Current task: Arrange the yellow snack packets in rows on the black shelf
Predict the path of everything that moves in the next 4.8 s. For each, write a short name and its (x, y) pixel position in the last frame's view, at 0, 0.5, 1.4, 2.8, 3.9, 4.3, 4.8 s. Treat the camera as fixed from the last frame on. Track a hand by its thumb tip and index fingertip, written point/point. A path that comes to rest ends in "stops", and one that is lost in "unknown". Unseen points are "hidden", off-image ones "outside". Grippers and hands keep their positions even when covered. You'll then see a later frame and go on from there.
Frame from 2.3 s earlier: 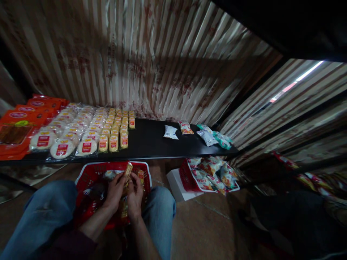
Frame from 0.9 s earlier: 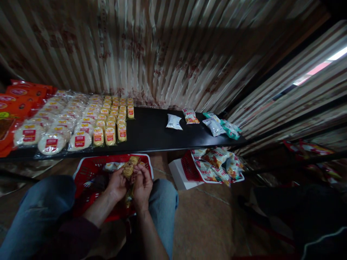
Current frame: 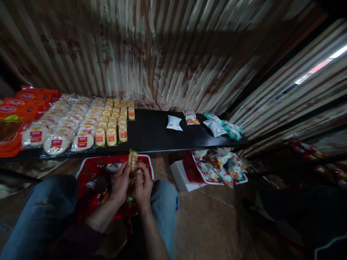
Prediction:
yellow snack packet with red label: (133, 162) (137, 163) (141, 154) (138, 120) (134, 119) stops
left hand: (131, 165)/(131, 162) (135, 173)/(135, 164) (136, 164)/(138, 155) (142, 126)/(144, 118) (141, 122)/(140, 116) (139, 124)/(139, 119) (137, 120)/(135, 116)
right hand: (140, 171)/(138, 165) (139, 171)/(138, 165) (142, 158)/(143, 152) (139, 125)/(138, 120) (137, 123)/(135, 118) (140, 117)/(139, 115) (140, 109)/(135, 110)

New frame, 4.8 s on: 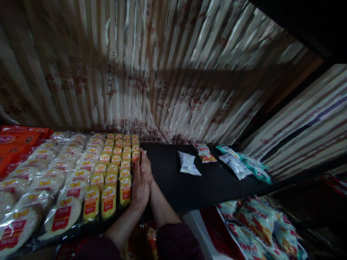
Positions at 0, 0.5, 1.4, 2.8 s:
left hand: (143, 169)/(139, 160) (142, 169)/(138, 161) (142, 167)/(139, 159) (144, 223)/(149, 206)
right hand: (146, 151)/(139, 149) (148, 144)/(143, 143) (140, 139)/(133, 142) (143, 188)/(144, 179)

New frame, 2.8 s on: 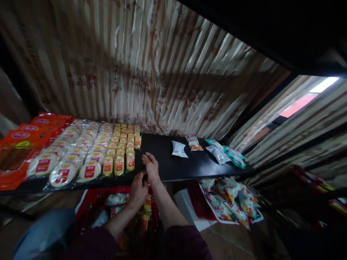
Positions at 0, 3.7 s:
left hand: (144, 180)/(148, 171) (121, 221)/(123, 217)
right hand: (144, 159)/(144, 155) (131, 213)/(132, 205)

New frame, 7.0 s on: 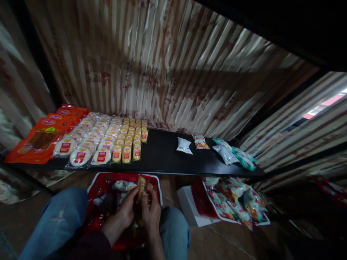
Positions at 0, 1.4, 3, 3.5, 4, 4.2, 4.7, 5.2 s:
yellow snack packet with red label: (142, 188) (154, 160) hidden (144, 141) stops
left hand: (140, 189)/(141, 188) (151, 174)/(154, 166) unknown
right hand: (145, 194)/(146, 188) (156, 165)/(156, 162) unknown

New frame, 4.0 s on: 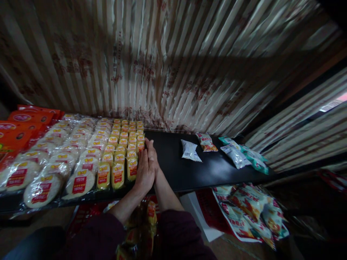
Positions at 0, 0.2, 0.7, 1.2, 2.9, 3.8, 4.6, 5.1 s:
yellow snack packet with red label: hidden hidden hidden hidden hidden (121, 228) (120, 242) (122, 248)
left hand: (151, 159)/(147, 151) (151, 160)/(146, 151) (151, 159)/(147, 150) (154, 188)/(155, 178) (125, 222)/(126, 223) (113, 225)/(111, 223) (111, 252)/(113, 240) (112, 256)/(114, 245)
right hand: (151, 140)/(143, 138) (153, 138)/(146, 136) (152, 138)/(145, 136) (154, 158)/(150, 154) (127, 235)/(125, 222) unknown

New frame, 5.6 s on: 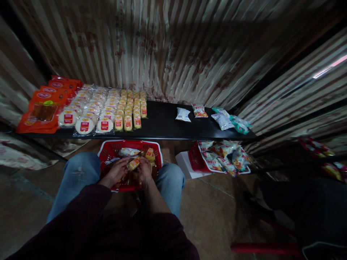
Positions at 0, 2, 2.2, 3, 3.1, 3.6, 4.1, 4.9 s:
yellow snack packet with red label: (133, 164) (128, 161) (128, 160) (134, 157) (136, 155) (141, 154) (149, 148) (151, 136)
left hand: (128, 162)/(129, 159) (126, 162)/(126, 160) (125, 163)/(126, 161) (134, 163)/(133, 157) (135, 164)/(134, 157) (138, 164)/(138, 156) (145, 158)/(146, 150) (148, 149)/(149, 140)
right hand: (140, 158)/(141, 158) (133, 161)/(132, 160) (133, 161)/(132, 160) (135, 159)/(133, 158) (136, 159)/(135, 157) (143, 156)/(142, 154) unknown

